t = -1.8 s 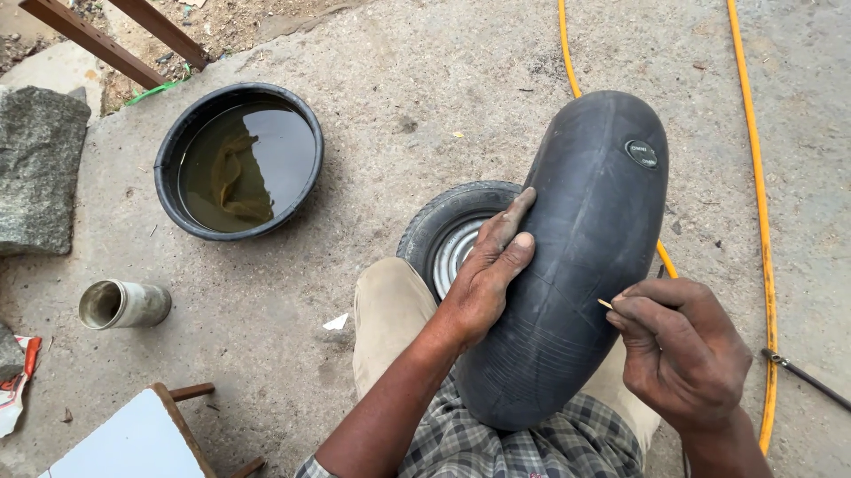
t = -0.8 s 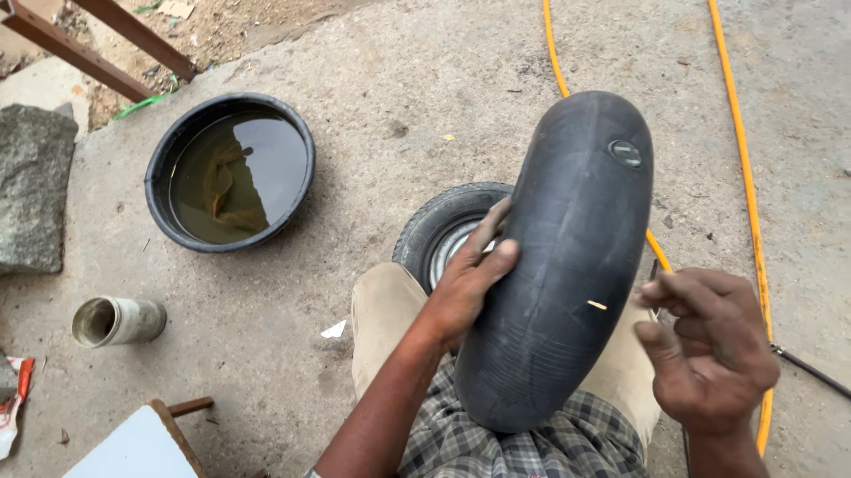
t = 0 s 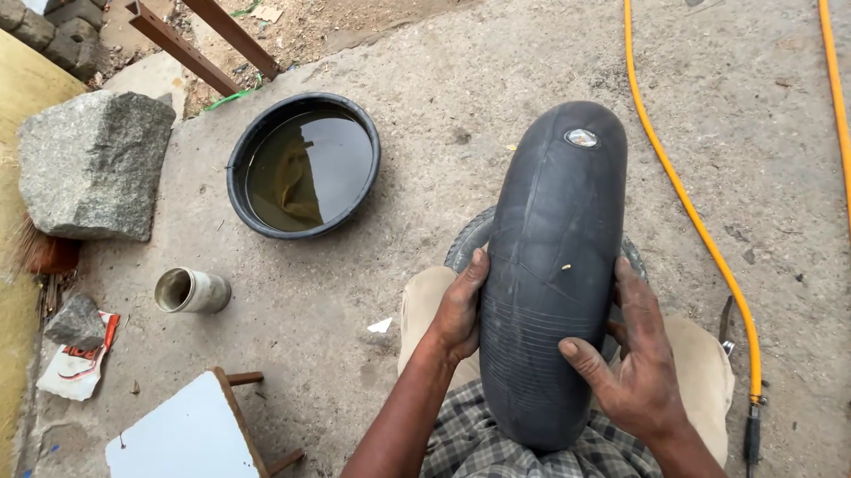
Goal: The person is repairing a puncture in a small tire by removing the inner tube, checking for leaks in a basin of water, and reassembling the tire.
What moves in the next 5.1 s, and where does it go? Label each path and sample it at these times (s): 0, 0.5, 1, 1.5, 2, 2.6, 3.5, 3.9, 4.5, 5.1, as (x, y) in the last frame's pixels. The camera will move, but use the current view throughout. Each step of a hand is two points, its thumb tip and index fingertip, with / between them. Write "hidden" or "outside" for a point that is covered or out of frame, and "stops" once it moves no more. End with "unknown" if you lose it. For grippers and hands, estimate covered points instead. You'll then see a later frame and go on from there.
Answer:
black inner tube with blue stripe: (553, 272) (549, 272) (569, 277) (602, 289) (585, 271) (568, 273) (567, 238) (566, 209) (583, 264) (587, 254)
small wooden matchstick: (566, 267) (563, 263) (593, 277) (737, 333) (689, 415) hidden hidden hidden hidden hidden
left hand: (478, 249)/(516, 247) (475, 248)/(513, 246) (500, 258)/(539, 236) (615, 373)/(590, 279) (493, 233)/(568, 222) (509, 300)/(566, 267) (484, 227)/(558, 203) (528, 282)/(580, 222) (556, 305)/(601, 240) (522, 192)/(603, 189)
right hand: (567, 339)/(621, 262) (562, 338)/(613, 266) (543, 359)/(553, 304) (646, 420)/(737, 323) outside/(690, 395) (571, 397)/(666, 295) (582, 393)/(695, 296) (588, 395)/(700, 322) (585, 363)/(601, 274) (589, 372)/(584, 302)

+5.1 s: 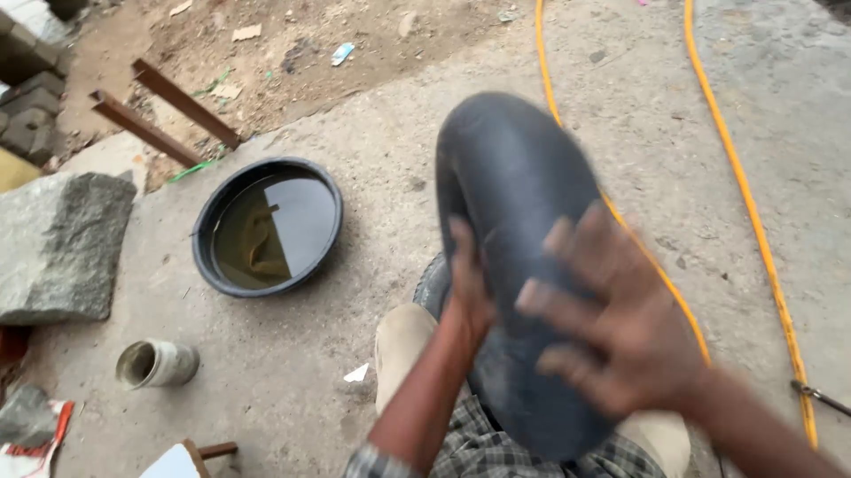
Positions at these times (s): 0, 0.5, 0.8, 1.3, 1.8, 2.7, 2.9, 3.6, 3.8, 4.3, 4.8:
black inner tube with blue stripe: (529, 272) (531, 254) (571, 283) (522, 268) (526, 268) (539, 273) (534, 295) (575, 303) (558, 286) (571, 284) (570, 293)
small wooden matchstick: hidden hidden hidden hidden hidden (641, 249) (637, 268) hidden hidden hidden hidden
left hand: (470, 226)/(538, 218) (463, 215)/(530, 213) (490, 266)/(562, 245) (454, 248)/(524, 229) (459, 239)/(515, 237) (497, 256)/(552, 254) (467, 241)/(521, 224) (502, 265)/(562, 249) (486, 230)/(554, 239) (499, 266)/(562, 245) (492, 247)/(543, 234)
right hand: (544, 372)/(528, 309) (536, 380)/(518, 343) (562, 329)/(549, 259) (542, 387)/(528, 329) (530, 412)/(518, 367) (531, 365)/(518, 301) (524, 370)/(516, 304) (549, 310)/(530, 239) (524, 395)/(504, 338) (556, 314)/(544, 253) (546, 270)/(535, 220)

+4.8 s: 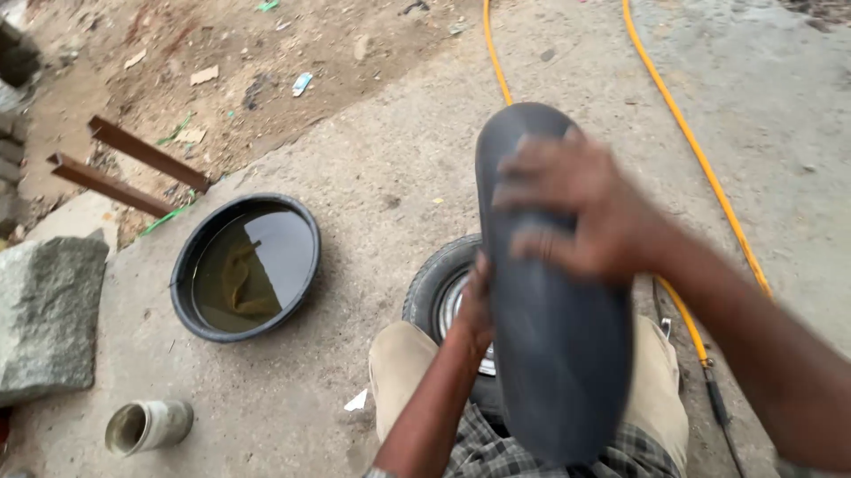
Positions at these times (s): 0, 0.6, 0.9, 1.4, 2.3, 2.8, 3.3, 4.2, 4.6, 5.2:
black inner tube with blue stripe: (555, 283) (572, 268) (521, 268) (521, 274) (496, 222) (497, 283) (498, 276) stops
yellow-handled valve tool: hidden hidden hidden hidden (636, 343) (636, 343) (636, 343) (552, 329) (509, 321) (510, 318)
left hand: (470, 250)/(520, 229) (490, 259)/(543, 241) (454, 245)/(505, 230) (447, 253)/(506, 238) (410, 333)/(422, 309) (492, 355)/(474, 337) (500, 347)/(492, 330) (500, 349)/(486, 331) (502, 349)/(491, 338) (502, 350)/(494, 342)
right hand: (523, 266)/(505, 218) (565, 212)/(549, 147) (508, 372)/(489, 307) (507, 358)/(497, 280) (537, 349)/(497, 323) (549, 400)/(509, 364) (677, 344)/(674, 325) (630, 270)/(636, 273) (500, 329)/(502, 324) (499, 327)/(501, 318)

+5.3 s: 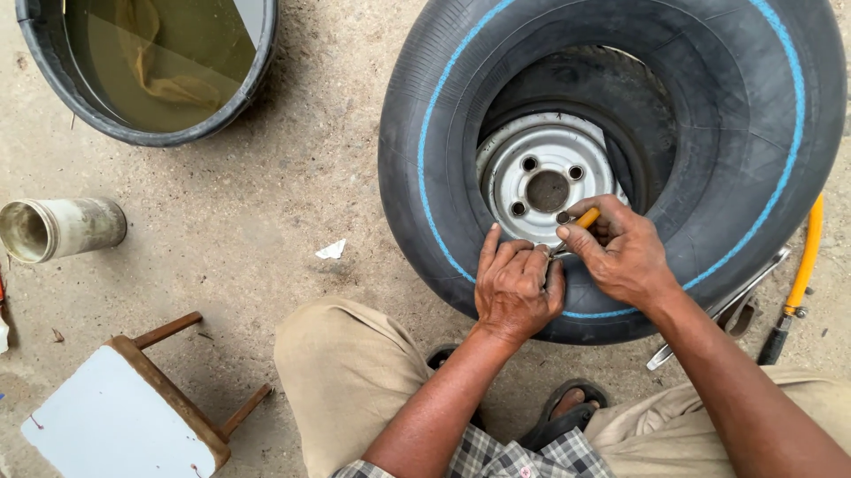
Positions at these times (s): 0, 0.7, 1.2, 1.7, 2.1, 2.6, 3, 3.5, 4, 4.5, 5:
left hand: (554, 265)/(545, 250) (559, 271)/(550, 252) (562, 266)/(552, 255) (569, 264)/(556, 258) stops
right hand: (562, 232)/(570, 216) (552, 232)/(573, 210) (555, 244)/(568, 213) (568, 234)/(577, 203) (570, 233)/(576, 205) (573, 231)/(573, 201) (579, 227)/(574, 202) (572, 227)/(567, 207) (581, 222)/(570, 194) (565, 230)/(561, 211) (569, 228)/(565, 198)

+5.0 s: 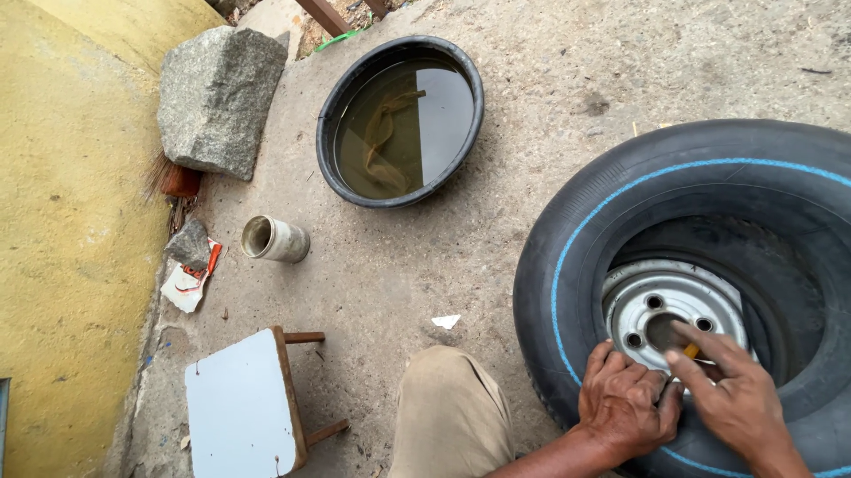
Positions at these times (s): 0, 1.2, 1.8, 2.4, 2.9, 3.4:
left hand: (675, 390)/(657, 389) (675, 388)/(658, 387) (669, 382)/(656, 378) (666, 385)/(645, 382) (692, 409)/(641, 389) (673, 392)/(659, 362)
right hand: (677, 356)/(677, 327) (676, 358)/(692, 320) (662, 361)/(695, 311) (662, 365)/(696, 315) (673, 377)/(693, 318) unknown

